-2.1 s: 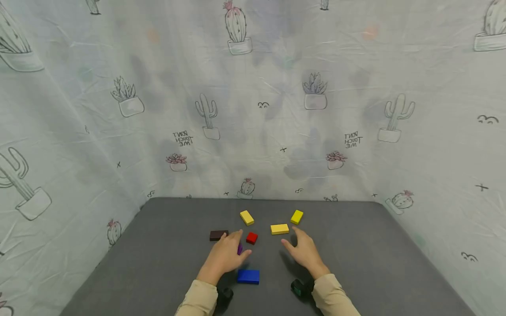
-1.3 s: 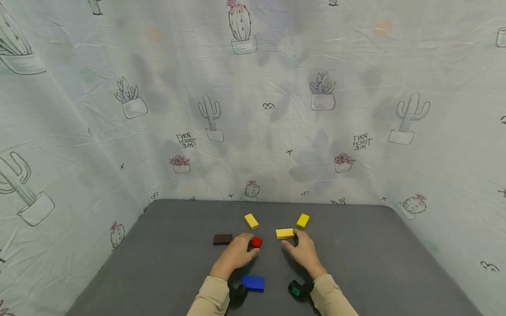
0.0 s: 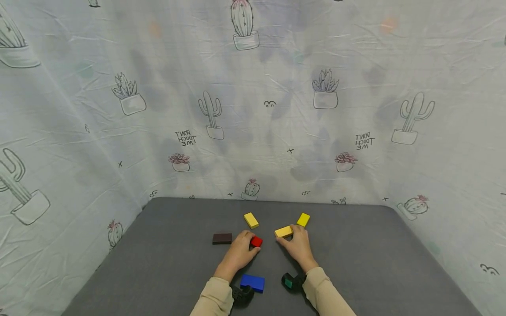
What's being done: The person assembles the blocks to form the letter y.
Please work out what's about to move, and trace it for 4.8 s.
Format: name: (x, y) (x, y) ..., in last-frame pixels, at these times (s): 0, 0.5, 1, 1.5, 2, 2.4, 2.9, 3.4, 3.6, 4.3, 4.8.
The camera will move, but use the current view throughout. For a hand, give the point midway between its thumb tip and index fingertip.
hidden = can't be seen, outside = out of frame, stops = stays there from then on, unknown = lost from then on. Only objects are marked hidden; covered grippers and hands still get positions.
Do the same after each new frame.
small red cube block: (257, 241) (257, 242) (255, 238) (257, 235) (259, 234) (263, 231) (273, 230) (282, 232) (283, 232) (285, 236) (286, 237)
yellow rectangular block: (284, 232) (284, 232) (283, 232) (283, 233) (282, 234) (291, 234) (297, 234) (295, 231) stops
left hand: (255, 245) (255, 246) (254, 240) (256, 238) (258, 236) (262, 233) (273, 231) (281, 235) (282, 235) (285, 240) (286, 241)
right hand: (283, 234) (282, 234) (281, 234) (281, 236) (281, 236) (290, 236) (295, 236) (294, 233) stops

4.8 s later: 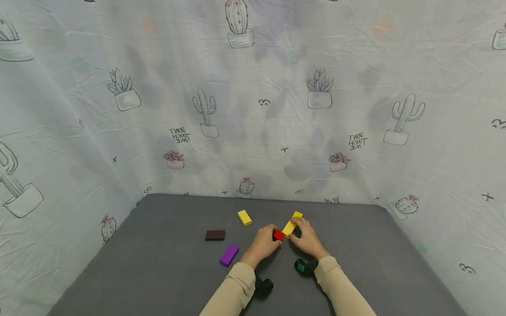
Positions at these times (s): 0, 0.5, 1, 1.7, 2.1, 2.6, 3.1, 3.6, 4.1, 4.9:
left hand: (278, 239) (279, 240) (281, 240) (282, 242) (282, 243) (283, 243) (280, 243) (273, 246) (267, 249) (256, 265)

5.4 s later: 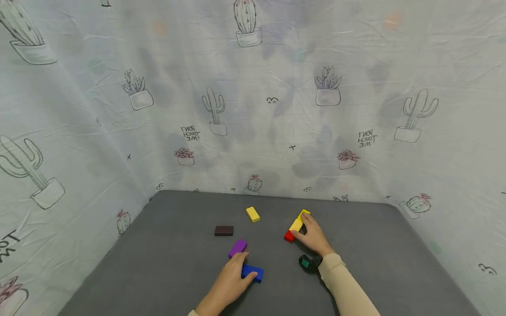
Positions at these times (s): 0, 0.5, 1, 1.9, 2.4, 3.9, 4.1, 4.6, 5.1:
blue rectangular block: (252, 273) (252, 273) (252, 273) (253, 273) (251, 271) (253, 271) (254, 272) (260, 264) (268, 253)
left hand: (251, 267) (249, 273) (249, 274) (252, 276) (250, 273) (253, 274) (254, 273) (261, 266) (267, 254)

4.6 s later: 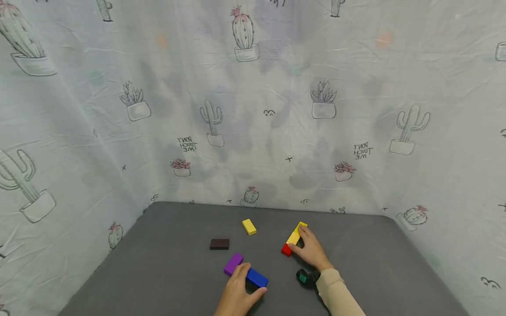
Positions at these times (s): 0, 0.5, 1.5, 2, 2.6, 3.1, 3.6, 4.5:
blue rectangular block: (257, 278) (264, 267) (269, 250) (269, 249) (269, 246) (270, 245) (274, 244) (275, 243)
left hand: (257, 280) (264, 267) (269, 251) (268, 249) (267, 247) (268, 246) (272, 245) (274, 244)

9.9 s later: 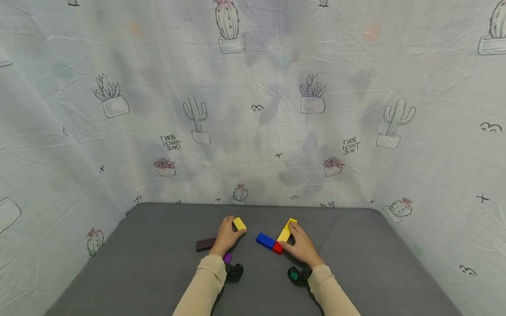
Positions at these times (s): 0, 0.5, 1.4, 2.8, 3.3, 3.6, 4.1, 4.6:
yellow rectangular block: (240, 225) (239, 225) (237, 224) (251, 224) (252, 228) stops
left hand: (236, 224) (237, 225) (234, 226) (250, 225) (250, 228) stops

